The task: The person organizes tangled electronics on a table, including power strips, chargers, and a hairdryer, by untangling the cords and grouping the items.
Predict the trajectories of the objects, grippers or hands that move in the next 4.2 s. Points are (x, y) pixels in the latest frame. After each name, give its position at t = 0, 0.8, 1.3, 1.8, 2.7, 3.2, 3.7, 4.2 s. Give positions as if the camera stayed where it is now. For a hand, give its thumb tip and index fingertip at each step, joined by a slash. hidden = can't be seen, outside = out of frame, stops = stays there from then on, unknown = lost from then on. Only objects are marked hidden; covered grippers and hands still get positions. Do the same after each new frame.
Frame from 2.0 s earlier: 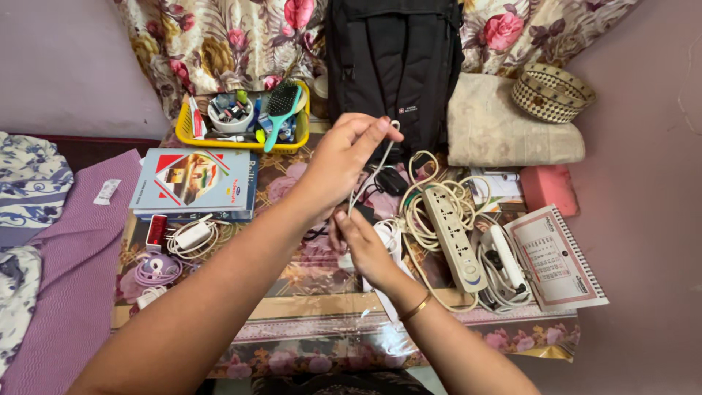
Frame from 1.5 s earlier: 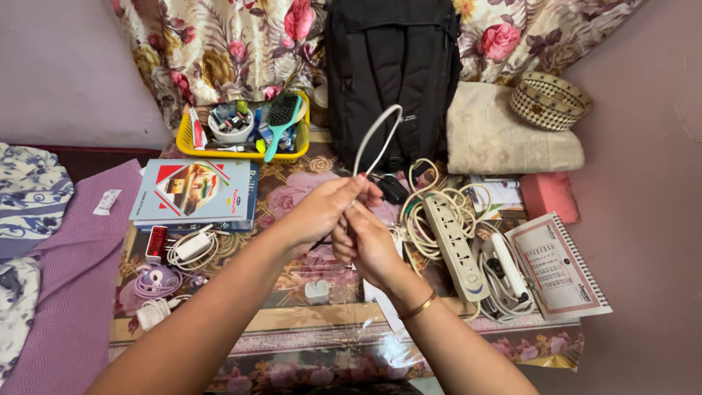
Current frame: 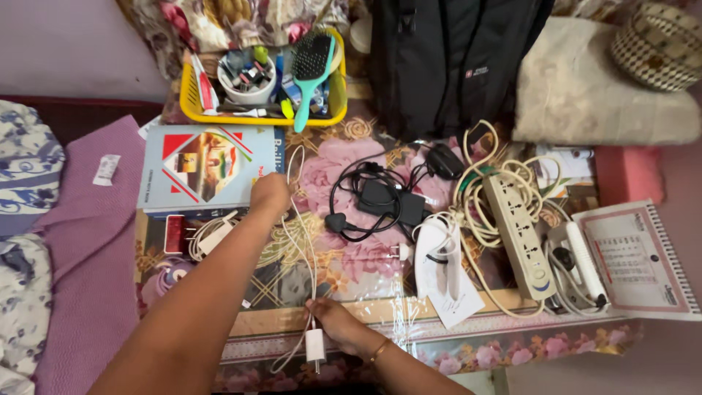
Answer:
small white charger with cable: (315, 342) (313, 316) (318, 311) stops
large white charger with cable: (214, 237) (214, 237) (214, 237) (226, 232) (325, 258) (343, 256) (338, 232) (360, 204)
left hand: (293, 186)/(286, 196) (304, 192)/(306, 180) (305, 213)/(317, 199) (228, 241)/(218, 228) (303, 269)/(319, 235) (327, 253)/(327, 203) (325, 223)/(313, 182) (348, 198)/(349, 170)
right hand: (309, 302)/(307, 317) (306, 278)/(311, 283) (307, 277)/(324, 276) (329, 281)/(338, 285) (360, 255)/(352, 225) (368, 280)/(362, 229) (387, 255)/(372, 268) (344, 284)/(337, 236)

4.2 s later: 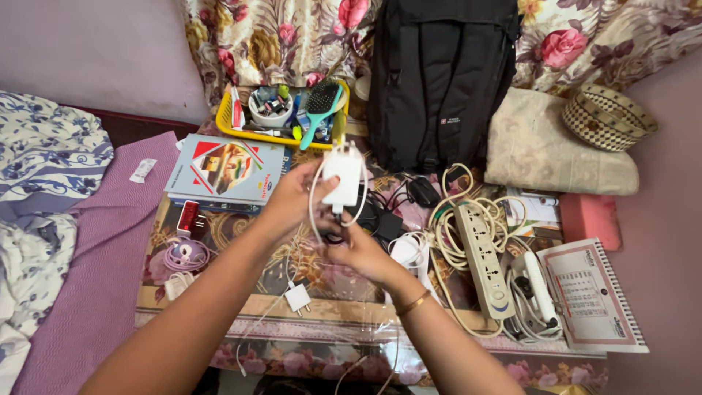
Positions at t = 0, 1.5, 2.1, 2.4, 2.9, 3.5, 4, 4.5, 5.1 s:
large white charger with cable: (341, 178) (300, 283) (279, 313) (274, 305) (279, 272) (283, 289) (278, 285) (278, 266) (273, 255)
left hand: (335, 181)/(340, 166) (283, 211)/(326, 224) (294, 270)/(302, 285) (279, 259)/(286, 271) (288, 233)/(294, 242) (305, 238)/(307, 246) (296, 247)/(295, 250) (293, 220)/(292, 224) (242, 214)/(238, 207)
right hand: (325, 248)/(325, 215) (338, 132)/(327, 163) (368, 101)/(365, 115) (332, 130)/(319, 138) (307, 198)/(297, 202) (323, 239)/(318, 240) (311, 352)/(322, 347) (319, 304)/(325, 304) (313, 282)/(317, 279)

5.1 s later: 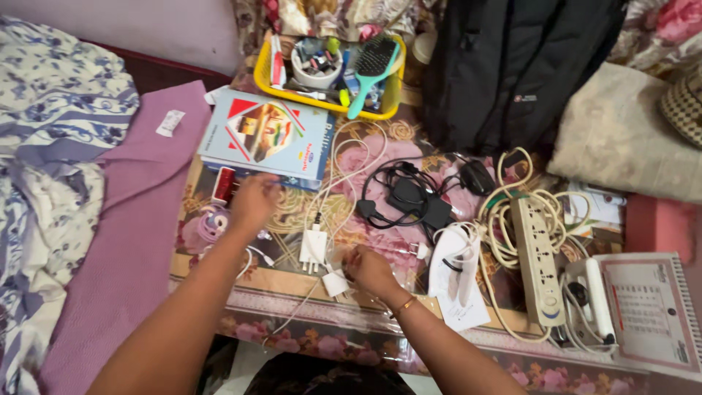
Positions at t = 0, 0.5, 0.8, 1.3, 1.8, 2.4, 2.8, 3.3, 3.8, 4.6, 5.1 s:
purple charger with coiled cable: (214, 225) (233, 221) (234, 222) (276, 219) (277, 195) (266, 199) stops
white charger with wrapped cable: (236, 260) (236, 260) (236, 260) (236, 260) (237, 260) (238, 261) (238, 252) (227, 217) (220, 226) stops
white and blue travel iron: (454, 263) (454, 263) (454, 263) (454, 263) (454, 263) (454, 263) (454, 263) (454, 263) (454, 263) (444, 258) (456, 248)
left hand: (277, 187)/(273, 178) (249, 232)/(206, 214) (252, 234)/(207, 211) (286, 236)/(254, 202) (289, 208)/(258, 185) (240, 273)/(225, 260) (244, 263)/(233, 255) (233, 226)/(223, 215) (217, 199)/(197, 189) (410, 278)/(404, 270) (436, 272)/(431, 267)
right hand: (348, 264)/(352, 261) (300, 250)/(295, 247) (306, 251)/(307, 251) (326, 255)/(323, 257) (350, 262)/(349, 263) (281, 276)/(280, 265) (274, 272)/(267, 258) (261, 235)/(256, 220) (309, 255)/(296, 246) (445, 282)/(464, 272) (461, 283)/(465, 279)

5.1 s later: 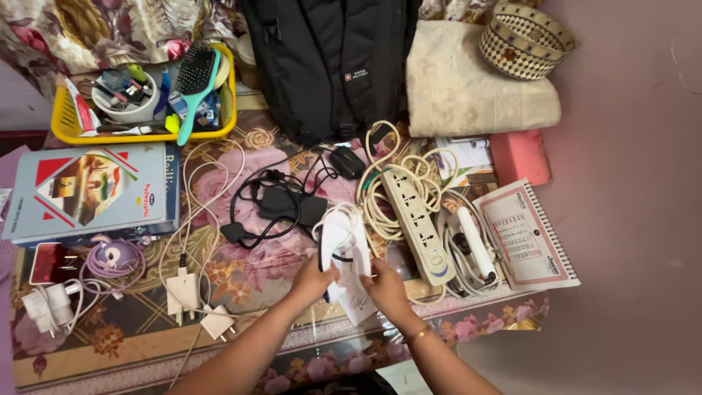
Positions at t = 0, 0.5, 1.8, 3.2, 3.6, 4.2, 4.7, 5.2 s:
white and blue travel iron: (342, 244) (351, 221) (238, 222) (75, 152) (186, 246) (226, 277) (223, 285) (210, 259)
left hand: (336, 271)/(333, 267) (328, 245)/(327, 232) (236, 213)/(232, 204) (107, 172)/(101, 162) (216, 233)/(221, 243) (225, 241)/(239, 255) (212, 254)/(256, 264) (220, 250)/(238, 229)
right hand: (361, 275)/(366, 269) (354, 275)/(364, 232) (311, 340)/(290, 319) (264, 328)/(258, 332) (281, 229)/(267, 233) (274, 219)/(265, 210) (235, 306)/(221, 312) (304, 293)/(281, 271)

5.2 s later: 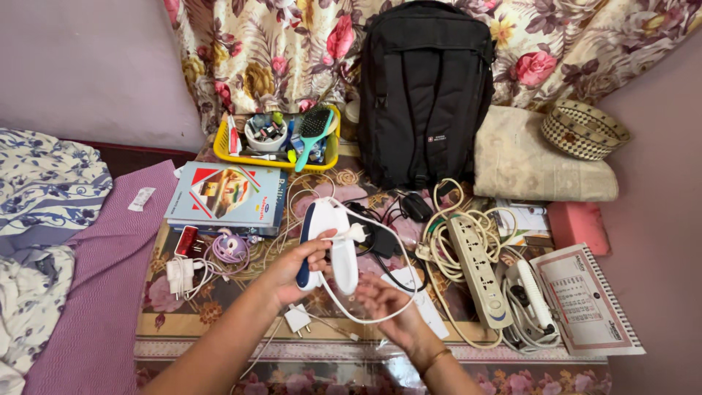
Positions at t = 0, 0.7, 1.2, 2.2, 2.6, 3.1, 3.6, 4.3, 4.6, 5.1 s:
white and blue travel iron: (327, 244) (328, 229) (337, 240) (297, 210) (301, 204) (300, 207) (302, 207) (310, 201) stops
black laptop adapter with cord: (377, 239) (377, 239) (377, 239) (377, 239) (377, 239) (377, 239) (377, 239) (364, 235) (364, 233) (355, 240)
left hand: (326, 244)/(338, 233) (343, 273)/(336, 243) (358, 293)/(343, 260) (292, 227)/(295, 225) (297, 223)/(292, 218) (295, 241)/(290, 242) (283, 228)/(285, 214) (362, 264)/(362, 246) (376, 266)/(377, 243) (344, 275)/(337, 258)
right hand: (378, 297)/(360, 275) (350, 261)/(330, 279) (360, 254)/(338, 253) (309, 207)/(306, 214) (316, 206)/(308, 214) (313, 213)/(310, 213) (312, 220)/(311, 211) (459, 268)/(467, 258) (462, 277)/(479, 258) (372, 264)/(384, 228)

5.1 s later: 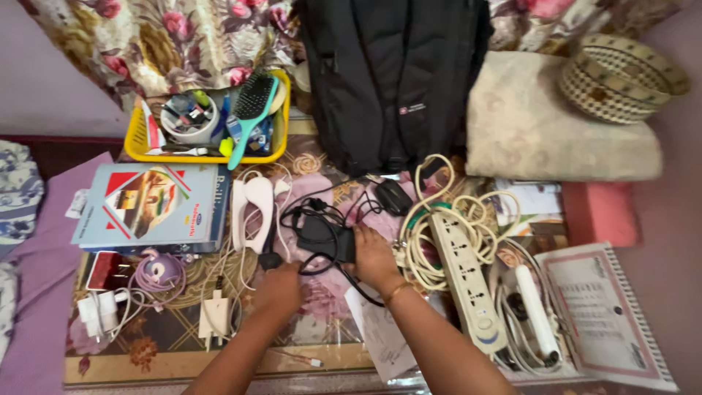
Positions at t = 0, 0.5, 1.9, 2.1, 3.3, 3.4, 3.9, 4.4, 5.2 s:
black laptop adapter with cord: (327, 237) (337, 226) (322, 181) (319, 182) (325, 177) (325, 176) (326, 180) (315, 182) (317, 180)
left hand: (307, 288)/(301, 266) (306, 268)/(298, 258) (329, 263)/(345, 279) (370, 335)/(376, 346) (333, 311)/(338, 299) (335, 314)/(342, 299) (335, 312)/(340, 308) (326, 305)/(329, 306) (359, 269)/(364, 246)
right hand: (344, 268)/(357, 225) (345, 254)/(364, 214) (361, 250)/(358, 256) (383, 275)/(359, 293) (374, 346)/(377, 326) (369, 345)/(369, 322) (413, 308)/(404, 302) (488, 276)/(514, 264) (354, 241)/(344, 233)

